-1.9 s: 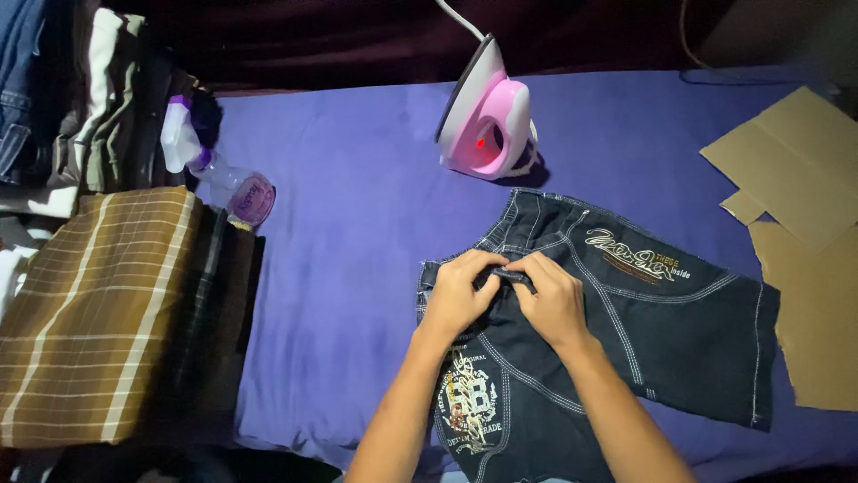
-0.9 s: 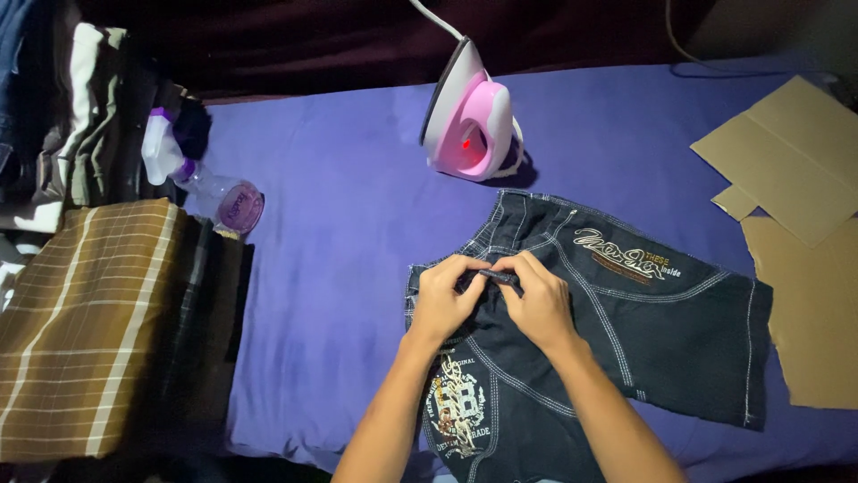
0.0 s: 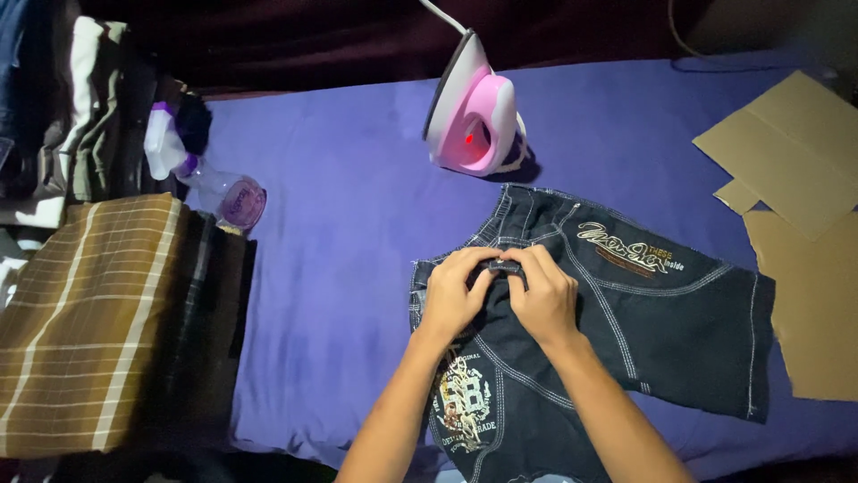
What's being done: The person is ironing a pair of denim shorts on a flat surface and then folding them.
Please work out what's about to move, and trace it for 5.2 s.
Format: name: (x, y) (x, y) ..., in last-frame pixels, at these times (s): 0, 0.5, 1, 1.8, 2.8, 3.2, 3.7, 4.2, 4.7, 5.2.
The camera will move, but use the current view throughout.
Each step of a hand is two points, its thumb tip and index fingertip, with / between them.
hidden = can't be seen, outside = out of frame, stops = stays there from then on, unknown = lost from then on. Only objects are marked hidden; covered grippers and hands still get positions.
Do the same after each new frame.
left hand: (491, 269)/(495, 252) (492, 268)/(493, 256) (489, 262)/(483, 261) (506, 281)/(499, 259) (505, 281)/(494, 267) (505, 286)/(495, 271) (502, 285)/(493, 273) (490, 279)/(486, 259) (484, 263)/(479, 251) (493, 270)/(492, 258)
right hand: (515, 268)/(509, 255) (509, 268)/(511, 256) (506, 267)/(507, 256) (518, 267)/(515, 260) (515, 278)/(516, 271) (512, 285)/(511, 273) (511, 285)/(510, 279) (520, 286)/(506, 275) (519, 293)/(515, 274) (530, 277)/(530, 274)

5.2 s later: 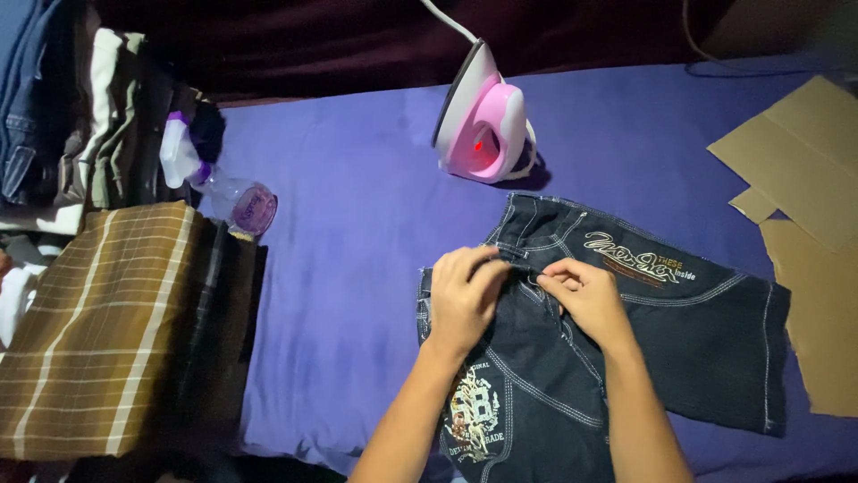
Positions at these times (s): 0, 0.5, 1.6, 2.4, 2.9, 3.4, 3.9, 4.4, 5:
dark denim shorts: (590, 342) (591, 343) (598, 345) (595, 348) (594, 352) (582, 342) (595, 344) (623, 351) (620, 319)
left hand: (502, 275)/(502, 263) (546, 322)/(530, 307) (545, 297)/(534, 301) (538, 298)/(529, 299) (523, 283)/(512, 287) (417, 329)/(396, 320) (401, 288)/(402, 291) (483, 309)/(450, 302) (469, 262)/(457, 268)
right hand: (540, 281)/(541, 278) (546, 279)/(552, 271) (562, 324)/(575, 313) (565, 323)/(576, 317) (558, 329)/(563, 310) (668, 278)/(703, 239) (732, 303)/(717, 294) (754, 310)/(775, 305) (675, 213)/(701, 202)

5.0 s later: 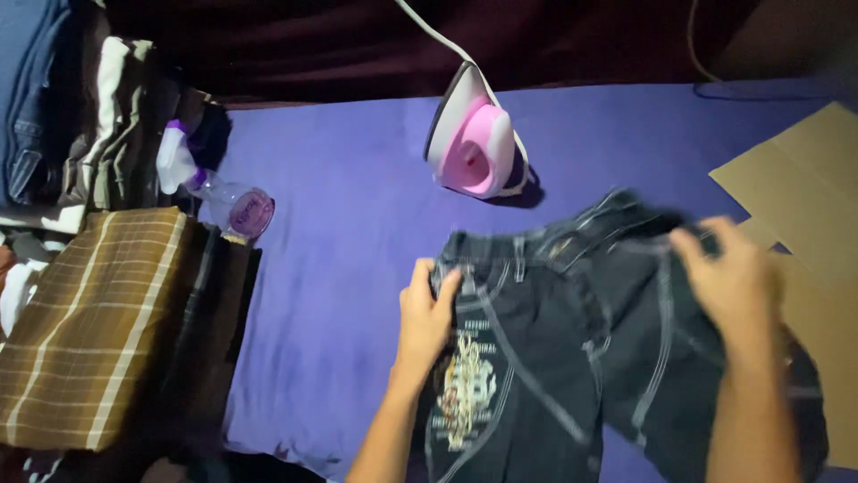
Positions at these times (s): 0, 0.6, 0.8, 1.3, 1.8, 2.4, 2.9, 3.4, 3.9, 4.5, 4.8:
dark denim shorts: (606, 342) (638, 296) (645, 289) (625, 274) (628, 293) (518, 279) (516, 274) (518, 271) (506, 266) (514, 270) (516, 272)
pink and white iron: (472, 141) (472, 141) (472, 141) (482, 137) (486, 76) (527, 306) (471, 283) (490, 312) (466, 262) (471, 300) (470, 295)
left hand: (458, 273)/(446, 278) (499, 241)/(487, 229) (505, 239)/(493, 229) (508, 239)/(496, 230) (510, 235)/(499, 232) (389, 224)/(386, 228) (388, 227)/(383, 233) (404, 200)/(368, 181) (393, 193)/(379, 177) (420, 214)/(401, 202) (423, 212)/(410, 219)
right hand: (674, 237)/(703, 227) (696, 194)/(724, 193) (697, 194)/(723, 193) (498, 171)/(525, 115) (498, 101)/(527, 62) (517, 270)/(515, 227) (450, 259)/(458, 224) (486, 296)/(486, 246) (455, 221)/(461, 194) (450, 274)/(450, 230) (450, 271)/(455, 230)

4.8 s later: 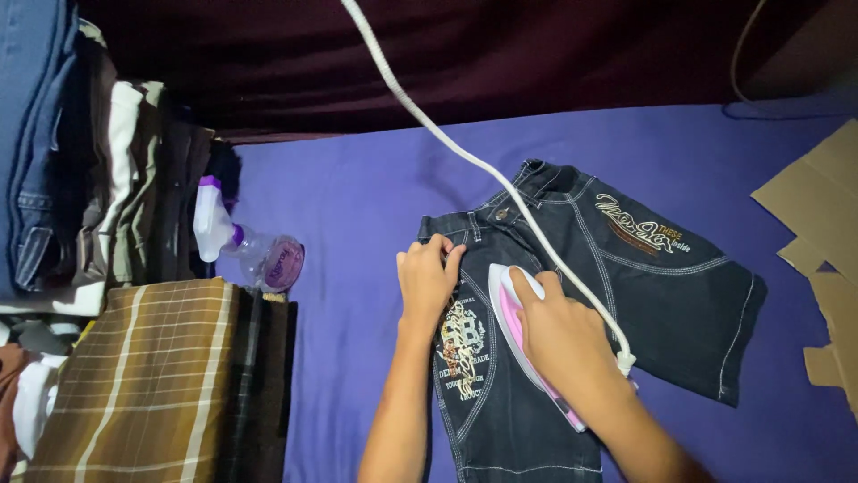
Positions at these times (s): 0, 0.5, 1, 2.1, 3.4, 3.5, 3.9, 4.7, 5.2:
pink and white iron: (543, 338) (527, 304) (529, 314) (506, 274) (518, 324) (520, 334) (570, 415) (561, 429) (538, 397)
left hand: (463, 247)/(449, 254) (458, 248)/(449, 257) (454, 246)/(449, 252) (447, 264)/(441, 262) (438, 263)/(433, 259) (437, 263)/(433, 259) (439, 260)/(434, 257) (451, 261)/(445, 244) (447, 283)/(439, 259)
right hand: (518, 315)/(514, 270) (515, 280)/(509, 237) (502, 295)/(488, 244) (496, 253)/(478, 217) (494, 306)/(482, 261) (493, 314)/(485, 268) (551, 406)/(536, 349) (547, 428)/(532, 367) (528, 380)/(516, 329)

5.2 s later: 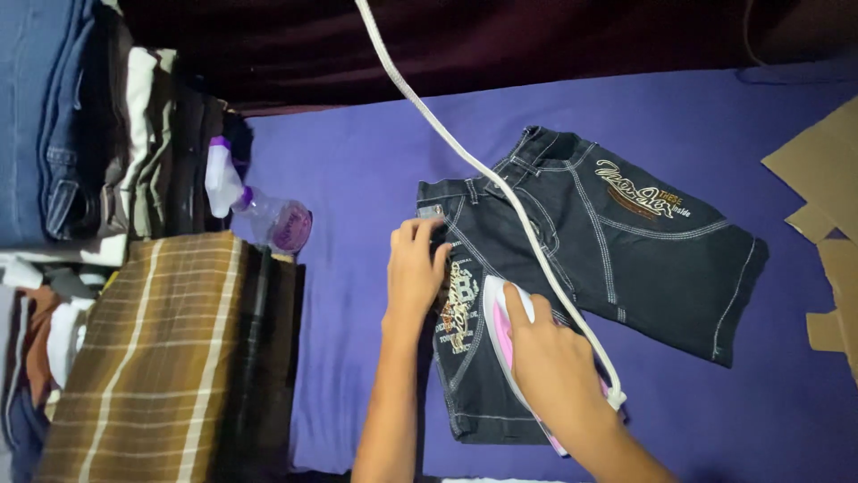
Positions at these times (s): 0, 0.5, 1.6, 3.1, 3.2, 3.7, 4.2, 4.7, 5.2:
pink and white iron: (536, 356) (564, 389) (563, 401) (630, 391) (625, 391) (590, 379) (572, 373) (518, 344) (491, 310)
left hand: (448, 244)/(439, 221) (469, 435)/(464, 407) (448, 447)/(442, 443) (456, 391)/(432, 390) (454, 392)/(432, 391) (437, 328)/(425, 346) (417, 247)/(407, 263) (412, 248)/(409, 260) (374, 245)/(376, 258)
right hand: (524, 336)/(514, 287) (539, 377)/(518, 319) (528, 419)/(488, 374) (602, 391)/(574, 329) (593, 407)/(554, 350) (553, 391)/(519, 340) (547, 378)/(522, 322) (495, 325)/(477, 274) (493, 296)/(457, 241)

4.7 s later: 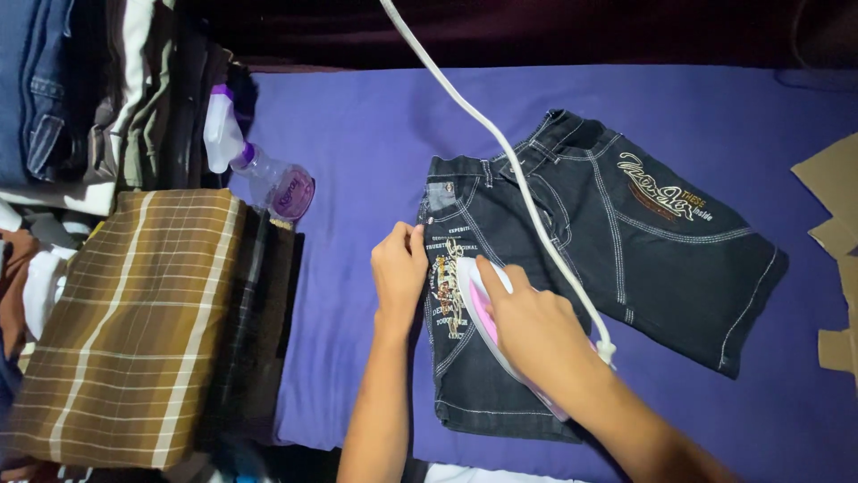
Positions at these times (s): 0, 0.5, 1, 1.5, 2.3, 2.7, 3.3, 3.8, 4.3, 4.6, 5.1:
pink and white iron: (517, 330) (493, 294) (496, 312) (477, 294) (501, 317) (509, 321) (519, 343) (499, 334) (518, 359) (518, 378) (519, 367)
left hand: (417, 224)/(413, 236) (378, 217)/(379, 231) (381, 217)/(381, 229) (388, 226)/(387, 234) (420, 325)/(411, 318) (432, 346)/(416, 330) (419, 348)/(407, 351) (420, 364)/(409, 360) (406, 369)/(401, 362) (403, 366)/(404, 366) (402, 336)/(407, 336)
right hand: (495, 309)/(482, 256) (495, 280)/(464, 220) (495, 299)/(463, 241) (444, 268)/(441, 223) (470, 287)/(471, 237) (478, 301)/(456, 253) (492, 352)/(439, 301) (464, 309)/(451, 265) (489, 378)/(437, 338) (486, 402)/(432, 354) (480, 387)/(433, 342)

